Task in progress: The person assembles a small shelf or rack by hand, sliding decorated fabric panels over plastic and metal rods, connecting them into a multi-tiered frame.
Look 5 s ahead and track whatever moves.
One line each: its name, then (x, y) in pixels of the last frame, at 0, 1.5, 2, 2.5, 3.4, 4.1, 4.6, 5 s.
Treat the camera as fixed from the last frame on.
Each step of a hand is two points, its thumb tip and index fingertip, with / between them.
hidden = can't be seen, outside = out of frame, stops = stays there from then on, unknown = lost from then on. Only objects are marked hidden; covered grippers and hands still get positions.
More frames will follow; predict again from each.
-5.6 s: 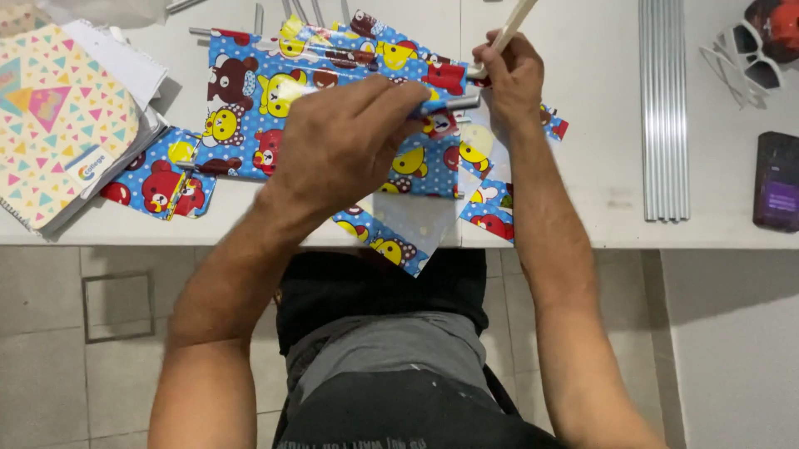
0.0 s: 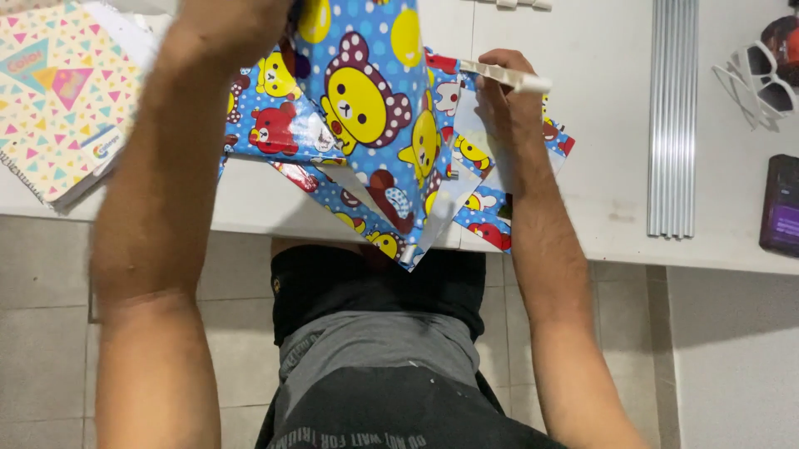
blue bear-print fabric panel with metal rods: (343, 94) (325, 93) stops
white plastic side bar: (506, 76) outside stops
left hand: outside (390, 79)/(379, 32) stops
right hand: (474, 74)/(479, 65) (469, 24)/(474, 12) (468, 27)/(473, 17) stops

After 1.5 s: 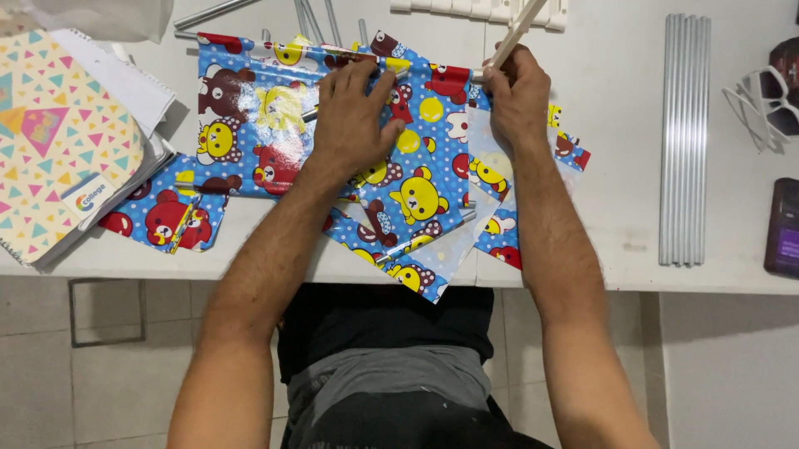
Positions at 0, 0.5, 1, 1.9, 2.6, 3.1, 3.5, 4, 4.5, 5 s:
white plastic side bar: (518, 30) (521, 29) (521, 30) (522, 29) (524, 27) (523, 29) (523, 27) (522, 28) (523, 29) (520, 124)
right hand: (491, 64)/(496, 49) (491, 66)/(495, 54) (491, 65)/(496, 56) (491, 66)/(496, 55) (491, 66)/(496, 57) (492, 67)/(496, 57) (491, 66)/(495, 57) (492, 66)/(496, 56) (492, 66)/(495, 58) (482, 83)/(485, 73)

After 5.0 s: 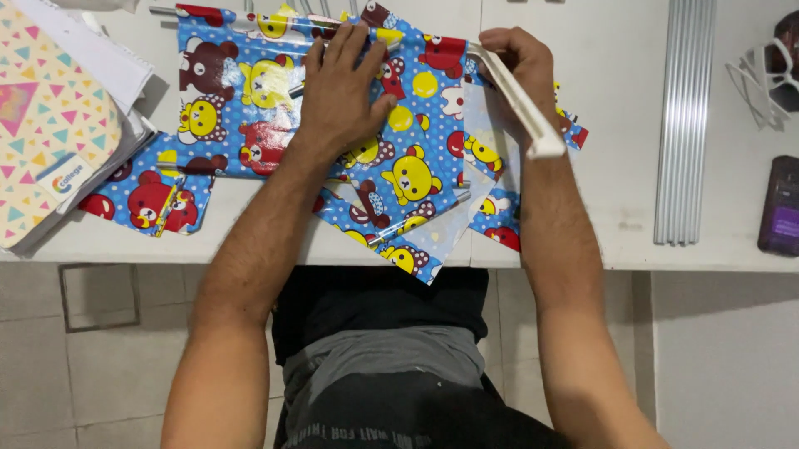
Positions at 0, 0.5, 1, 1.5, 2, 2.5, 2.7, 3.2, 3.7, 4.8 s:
white plastic side bar: (514, 97) (482, 129) (483, 129) (483, 129) (493, 124) (508, 109) (505, 112) (516, 27) (521, 25) (501, 128)
left hand: (398, 96)/(387, 39) (397, 96)/(384, 40) (396, 96)/(385, 40) (397, 95)/(386, 40) (396, 97)/(385, 42) (396, 96)/(384, 42) (396, 97)/(384, 42) (395, 98)/(385, 43) (395, 98)/(385, 43) (469, 41)/(464, 27)
right hand: (475, 53)/(478, 43) (490, 63)/(476, 52) (489, 62)/(478, 50) (482, 70)/(475, 54) (480, 68)/(475, 49) (482, 66)/(476, 43) (481, 68)/(475, 45) (491, 53)/(483, 41) (488, 53)/(482, 41) (487, 48)/(490, 39)

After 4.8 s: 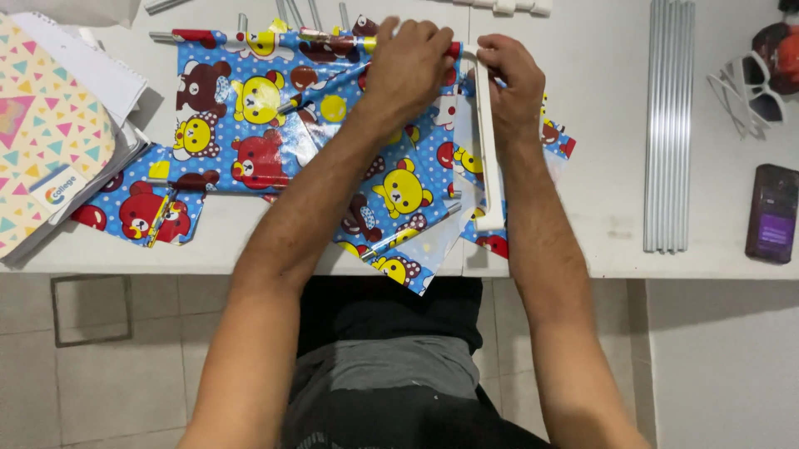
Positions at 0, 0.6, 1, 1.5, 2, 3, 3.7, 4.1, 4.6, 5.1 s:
blue bear-print fabric panel with metal rods: (315, 122) (320, 116) (325, 117) (308, 114) (303, 111) (298, 108) stops
white plastic side bar: (487, 137) (489, 147) (491, 146) (523, 140) (536, 152) (455, 75) (474, 78) (465, 87) (461, 90) (468, 99)
left hand: (454, 54)/(450, 41) (465, 59)/(461, 61) (463, 69)/(464, 61) (434, 40)/(439, 51) (434, 41)/(436, 28) (440, 25)/(439, 17) (437, 6)/(439, 2) (440, 8)/(439, 2) (433, 14)/(435, 16) (437, 20)/(440, 28)
right hand: (471, 61)/(474, 52) (485, 53)/(480, 56) (491, 54)/(483, 53) (544, 49)/(544, 42) (579, 102)/(600, 76) (464, 81)/(461, 77) (479, 47)/(443, 36) (455, 58)/(444, 25) (447, 65)/(447, 23) (462, 43)/outside

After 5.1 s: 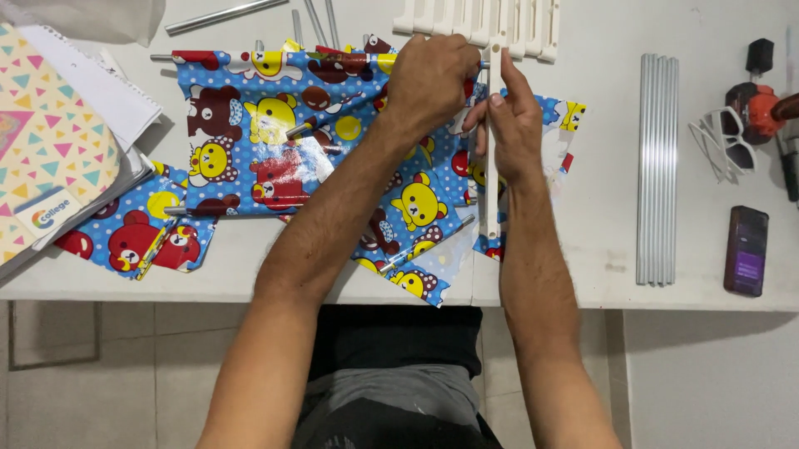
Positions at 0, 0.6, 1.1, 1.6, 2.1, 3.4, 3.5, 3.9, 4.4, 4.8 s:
blue bear-print fabric panel with metal rods: (327, 137) (325, 138) (334, 140) (337, 151) (345, 145) (340, 152) stops
white plastic side bar: (493, 141) (483, 133) (487, 154) stops
left hand: (465, 66)/(467, 74) (464, 62)/(460, 73) (475, 195)/(470, 193) (477, 219)/(481, 208) (488, 213)/(484, 211) (492, 212)/(486, 212) (493, 212)/(486, 212) (496, 214)/(488, 213) (495, 215)/(486, 215) (492, 214)/(483, 217)
right hand: (492, 89)/(504, 48) (475, 93)/(495, 47) (488, 189)/(499, 139) (490, 204)/(507, 165) (500, 186)/(511, 168) (499, 178)/(517, 174) (502, 177)/(520, 175) (504, 178)/(523, 178) (502, 175)/(522, 177) (501, 177)/(515, 181)

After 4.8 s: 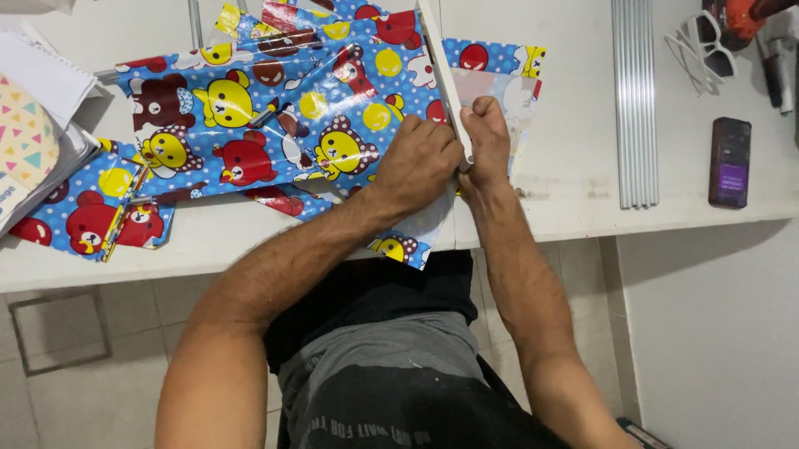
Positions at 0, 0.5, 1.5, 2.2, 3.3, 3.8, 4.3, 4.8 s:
blue bear-print fabric panel with metal rods: (293, 106) (294, 113) (331, 114) (352, 137) (387, 140) stops
white plastic side bar: (446, 80) (449, 93) (489, 116) (487, 129) (541, 155) stops
left hand: (458, 149)/(450, 154) (451, 152)/(453, 151) (434, 191)/(429, 172) (254, 197)/(224, 185) (355, 250)/(338, 202) (360, 257)/(344, 207) (356, 254)/(339, 206) (346, 305)/(369, 264)
right hand: (462, 108)/(478, 111) (459, 119)/(473, 118) (481, 139)/(488, 107) (478, 161)/(489, 133) (562, 63)/(562, 63) outside outside/(677, 21) (451, 276)/(444, 265)

